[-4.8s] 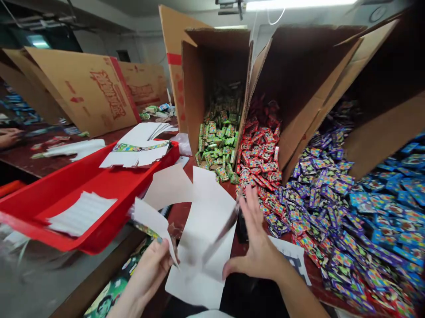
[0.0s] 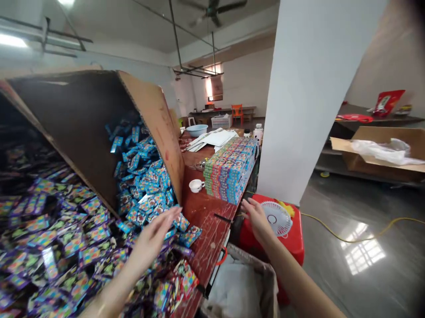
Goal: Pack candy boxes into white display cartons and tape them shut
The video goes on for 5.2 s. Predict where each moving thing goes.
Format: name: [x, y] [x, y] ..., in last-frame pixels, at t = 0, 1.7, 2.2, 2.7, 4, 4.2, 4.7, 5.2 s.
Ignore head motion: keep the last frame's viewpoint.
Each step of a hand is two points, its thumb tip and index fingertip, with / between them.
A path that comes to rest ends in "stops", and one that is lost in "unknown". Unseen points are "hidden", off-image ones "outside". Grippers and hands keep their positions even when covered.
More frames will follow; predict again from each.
large stack of multicolored candy boxes: [224, 170] outside hidden hidden hidden hidden hidden hidden

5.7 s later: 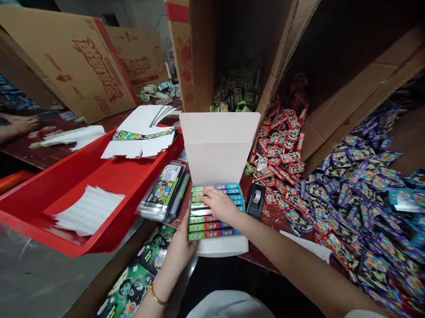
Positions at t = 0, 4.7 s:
right hand: [209, 204]/[196, 197] outside

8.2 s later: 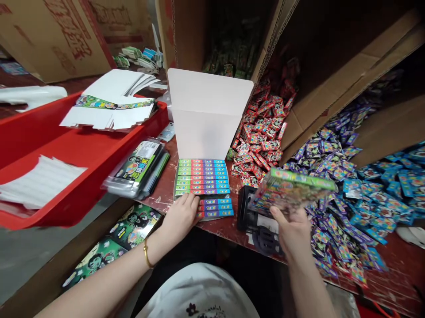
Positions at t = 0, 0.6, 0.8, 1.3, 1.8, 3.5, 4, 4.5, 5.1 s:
white display carton with green printed lid: [205, 157] [205, 157] [205, 157] [203, 161] [202, 170] [192, 187] [197, 167] [202, 168] [202, 168]
small stack of multicolored candy boxes: [292, 192] [200, 201] [203, 203] [201, 203] [201, 203] hidden hidden hidden hidden
left hand: [200, 214]/[199, 200] [199, 217]/[174, 190] [196, 223]/[188, 193] [171, 192]/[177, 183] [190, 153]/[194, 158] unknown
right hand: [271, 205]/[278, 201] [218, 193]/[204, 181] [204, 199]/[196, 189] [226, 194]/[224, 188] [232, 143]/[222, 149] [229, 191]/[229, 159] [219, 173]/[224, 140] [297, 248]/[291, 243] [262, 224]/[257, 226]

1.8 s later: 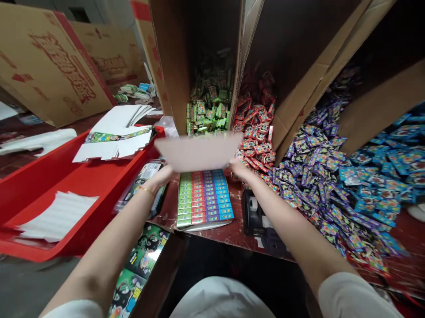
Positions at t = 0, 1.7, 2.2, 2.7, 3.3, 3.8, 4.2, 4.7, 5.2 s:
white display carton with green printed lid: [203, 181] [193, 197] [197, 178] stops
right hand: [225, 152]/[217, 159] [229, 196]/[224, 167] [217, 181]/[217, 151] [304, 242]/[298, 239] [266, 224]/[263, 227] [264, 236]/[262, 243] [281, 233]/[262, 224] [201, 163]/[184, 159] [197, 175]/[191, 152]

